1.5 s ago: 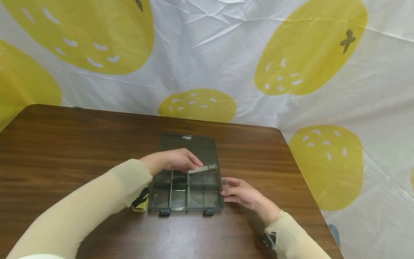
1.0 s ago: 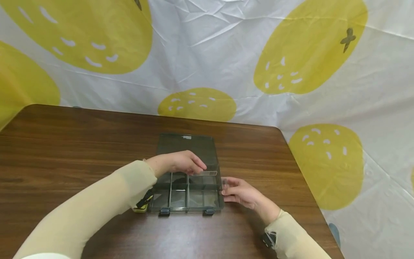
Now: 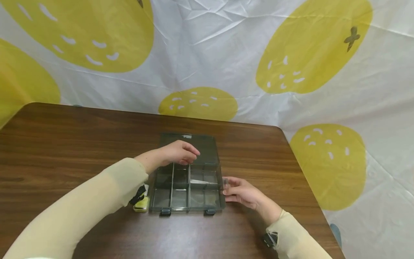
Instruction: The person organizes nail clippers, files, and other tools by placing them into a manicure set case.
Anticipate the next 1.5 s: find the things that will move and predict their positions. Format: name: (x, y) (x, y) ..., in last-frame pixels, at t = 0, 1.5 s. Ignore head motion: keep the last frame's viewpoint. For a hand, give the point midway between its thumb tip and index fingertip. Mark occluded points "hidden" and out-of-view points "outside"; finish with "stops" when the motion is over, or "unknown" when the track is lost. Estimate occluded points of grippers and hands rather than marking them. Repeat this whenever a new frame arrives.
left hand: (200, 154) (152, 158)

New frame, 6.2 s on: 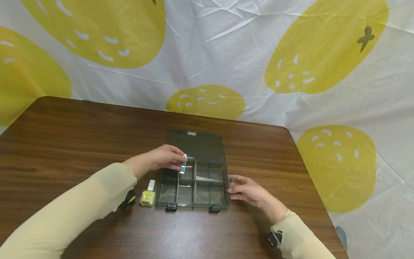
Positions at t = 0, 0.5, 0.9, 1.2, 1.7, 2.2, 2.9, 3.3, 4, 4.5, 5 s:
clear artificial nail tip: (127, 193) (127, 193) (127, 193) (127, 193) (127, 193) (127, 193) (127, 193) (127, 193) (129, 192) (131, 187) (141, 178)
left hand: (190, 158) (188, 158) (180, 156) (172, 157) (156, 164) (144, 175) (137, 184) (136, 184) (137, 186) (139, 184) (147, 175)

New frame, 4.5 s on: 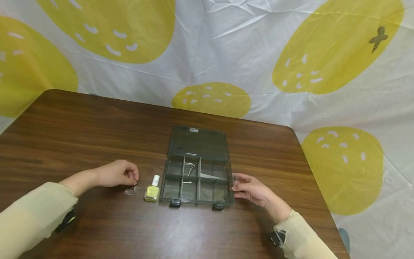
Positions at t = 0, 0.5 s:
clear artificial nail tip: (136, 182) (146, 173)
left hand: (143, 180) (152, 171)

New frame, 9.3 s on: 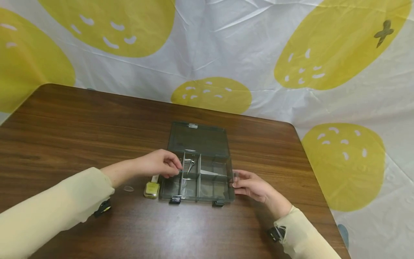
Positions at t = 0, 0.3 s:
left hand: (182, 169) (168, 168)

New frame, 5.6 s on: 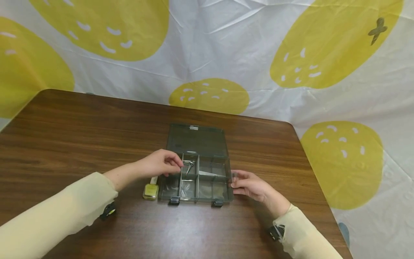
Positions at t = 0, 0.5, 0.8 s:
left hand: (184, 167) (163, 170) unknown

